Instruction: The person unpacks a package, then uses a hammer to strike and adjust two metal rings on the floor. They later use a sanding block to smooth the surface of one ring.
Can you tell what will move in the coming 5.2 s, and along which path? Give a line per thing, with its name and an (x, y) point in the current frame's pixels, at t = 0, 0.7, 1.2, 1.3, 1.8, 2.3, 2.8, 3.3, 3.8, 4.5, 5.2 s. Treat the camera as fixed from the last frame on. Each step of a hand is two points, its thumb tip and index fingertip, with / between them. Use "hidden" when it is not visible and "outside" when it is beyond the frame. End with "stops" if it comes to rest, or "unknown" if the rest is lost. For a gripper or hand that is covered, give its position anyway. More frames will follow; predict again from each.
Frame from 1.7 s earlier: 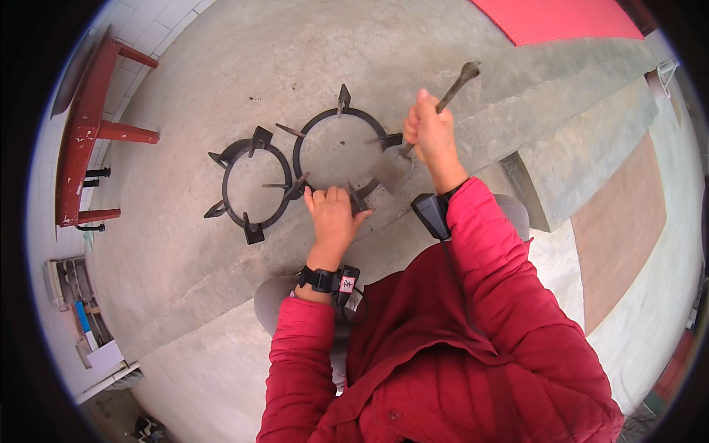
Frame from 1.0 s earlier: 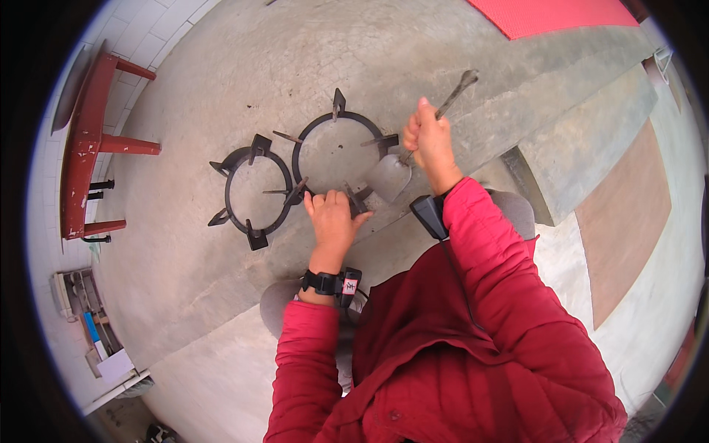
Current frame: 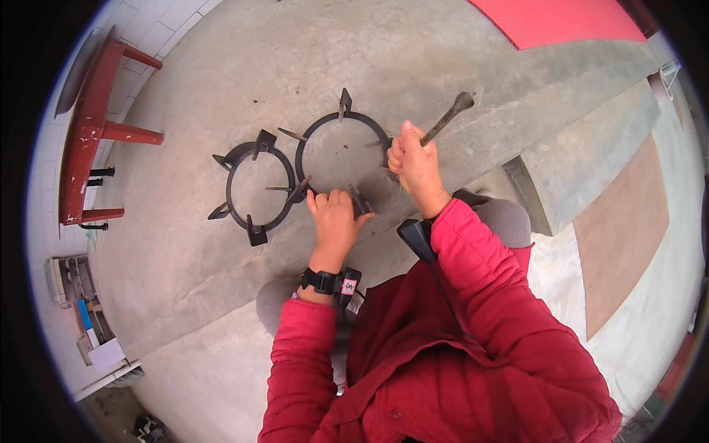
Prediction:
long-handled metal spatula: (419, 147) (377, 189) (398, 169) (381, 183) (384, 169) (415, 152) (432, 138) (409, 162) (438, 144) (438, 144) (422, 142)
left hand: (366, 213)/(347, 201) (353, 215)/(346, 206) (356, 209)/(350, 206) (356, 210)/(349, 207) (349, 207)/(342, 203) (352, 209)/(347, 204) (347, 212)/(341, 205) (344, 212)/(339, 206) (349, 209)/(342, 203) (353, 206)/(348, 199) (356, 204)/(351, 199)
right hand: (409, 119)/(409, 146) (364, 166)/(370, 187) (369, 164)/(373, 184) (365, 167)/(371, 185) (359, 165)/(365, 184) (402, 125)/(405, 154) (409, 124)/(409, 153) (403, 133)/(404, 162) (428, 129)/(421, 156) (427, 125)/(423, 152) (414, 122)/(412, 147)

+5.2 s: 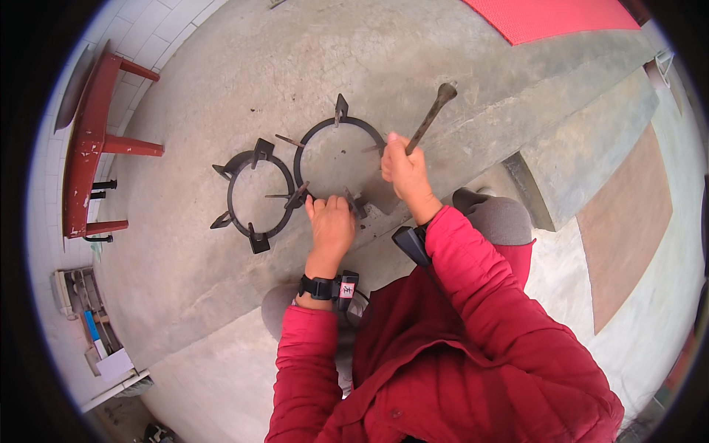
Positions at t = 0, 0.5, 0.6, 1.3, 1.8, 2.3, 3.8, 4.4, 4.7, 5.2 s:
larger black metal stove burner ring: (340, 163) (340, 163) (340, 163) (340, 163) (302, 217) (307, 249) outside outside outside (231, 442)
long-handled metal spatula: (409, 150) (377, 169) (338, 194) (305, 206) (385, 202) (420, 229) hidden hidden hidden hidden
left hand: (348, 212)/(343, 208) (320, 242)/(313, 238) (305, 259)/(298, 254) (244, 257)/(235, 251) (276, 255)/(263, 241) (295, 287)/(289, 284) outside outside outside (200, 433)/(221, 432)
right hand: (400, 129)/(399, 155) (349, 159)/(360, 186) (315, 185)/(332, 209) (287, 186)/(298, 211) (362, 177)/(371, 208) (409, 194)/(412, 228) unknown

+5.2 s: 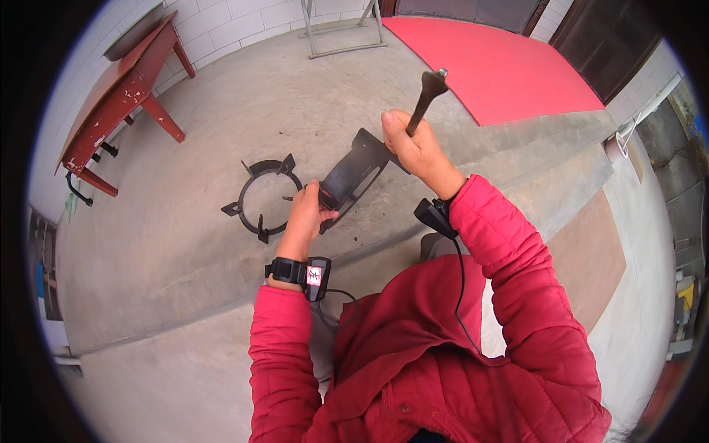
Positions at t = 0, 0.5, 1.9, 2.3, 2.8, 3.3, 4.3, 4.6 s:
larger black metal stove burner ring: (353, 178) (311, 128) (309, 131) (307, 127) (339, 128) (372, 107) (458, 115) (480, 120)
long-handled metal spatula: (411, 128) (340, 60) (362, 62) (291, 135) (387, 137) (439, 154) (515, 196) (540, 196)
left hand: (313, 178)/(328, 190) (315, 148)/(314, 146) (312, 152)/(310, 147) (314, 153)/(316, 151) (326, 134)/(329, 144) (354, 103)/(356, 112) (447, 120)/(447, 123) (470, 125)/(469, 135)
right hand: (387, 113)/(397, 139) (321, 54)/(333, 73) (358, 41)/(356, 60) (274, 120)/(295, 124) (372, 132)/(381, 136) (424, 144)/(427, 145) (520, 208)/(511, 200) (545, 215)/(535, 199)

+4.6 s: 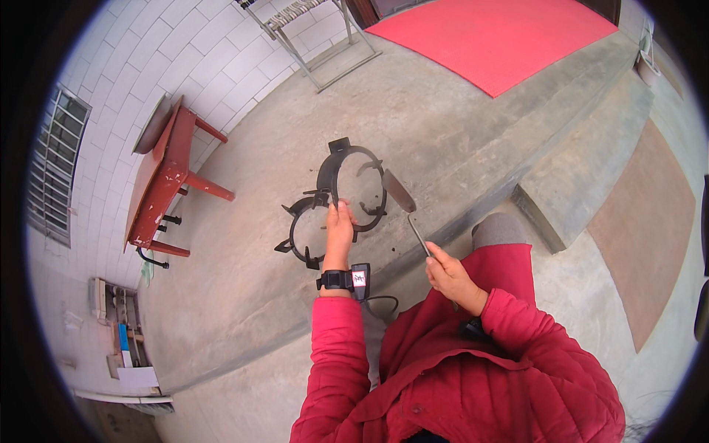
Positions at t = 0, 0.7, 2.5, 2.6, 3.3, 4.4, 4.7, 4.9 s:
larger black metal stove burner ring: (352, 188) (377, 184) (357, 203) (356, 204) (346, 205) (328, 217) (346, 213) (347, 229)
long-handled metal spatula: (421, 238) (409, 221) (393, 226) (389, 219) (380, 259) (377, 238) (379, 236) (379, 248)
left hand: (340, 201)/(350, 204) (366, 200)/(377, 214) (351, 232)/(362, 242) (351, 232)/(362, 242) (339, 235)/(350, 244) (308, 240)/(324, 242) (335, 235)/(348, 239) (344, 259)/(351, 251)
right hand: (425, 258)/(420, 241) (413, 249)/(407, 232) (399, 253)/(391, 234) (398, 247)/(391, 227) (384, 267)/(378, 248) (379, 253)/(377, 236) (384, 249)/(378, 234) (385, 263)/(378, 246)

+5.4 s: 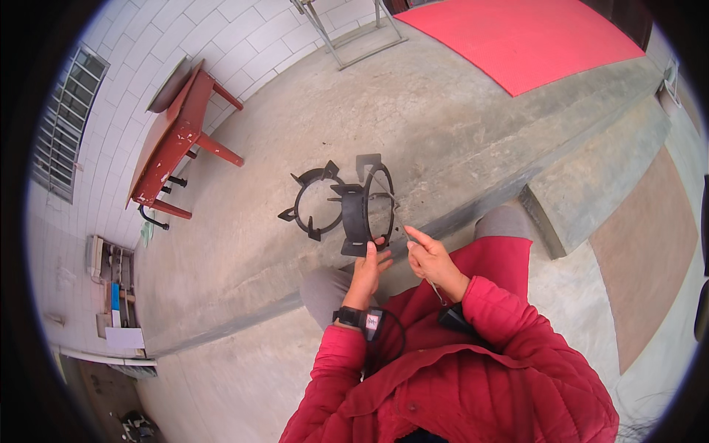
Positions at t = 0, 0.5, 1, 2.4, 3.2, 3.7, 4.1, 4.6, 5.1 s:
larger black metal stove burner ring: (367, 208) (379, 209) (364, 202) (347, 187) (387, 163) (374, 168) (354, 170) (319, 184) (319, 185)
long-handled metal spatula: (405, 237) (422, 241) (398, 249) (375, 195) (419, 170) (415, 193) (405, 217) (361, 195) (348, 198)
left hand: (371, 243)/(377, 238) (365, 255)/(352, 260) (367, 221)/(338, 204) (353, 205)/(328, 189) (390, 182)/(361, 167) (379, 185)/(352, 172) (340, 180)/(322, 175) (307, 194)/(293, 190) (308, 195)/(293, 190)
right hand: (409, 245)/(404, 228) (425, 247)/(418, 229) (399, 257)/(393, 242) (377, 207)/(374, 194) (417, 175)/(415, 168) (413, 194)/(412, 188) (407, 228)/(405, 215) (363, 206)/(363, 194) (350, 203)/(346, 191)

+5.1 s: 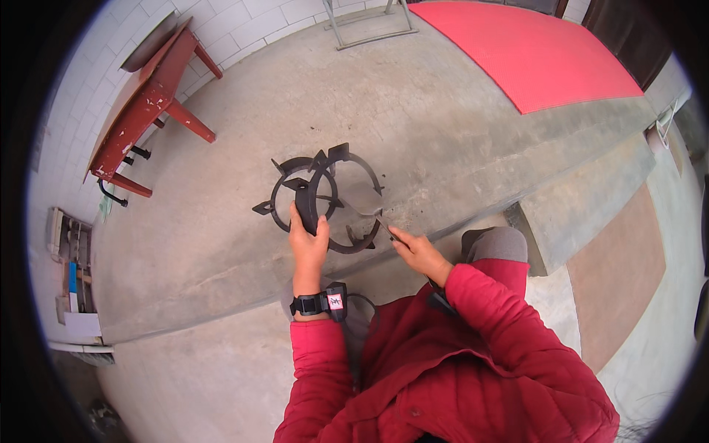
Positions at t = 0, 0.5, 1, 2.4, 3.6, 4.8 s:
larger black metal stove burner ring: (341, 202) (309, 198) (305, 196) (310, 258) (314, 191) (320, 202)
long-handled metal spatula: (392, 233) (376, 216) (358, 199) (388, 329) (369, 256) (390, 242)
left hand: (321, 218)/(293, 203) (283, 212)/(263, 196) (281, 211)/(262, 199) (287, 268)/(276, 252) (287, 197)/(286, 185) (289, 202)/(291, 188)
right hand: (394, 240)/(390, 220) (380, 227)/(375, 211) (364, 215)/(358, 199) (387, 332)/(384, 313) (354, 240)/(356, 251) (362, 228)/(372, 229)

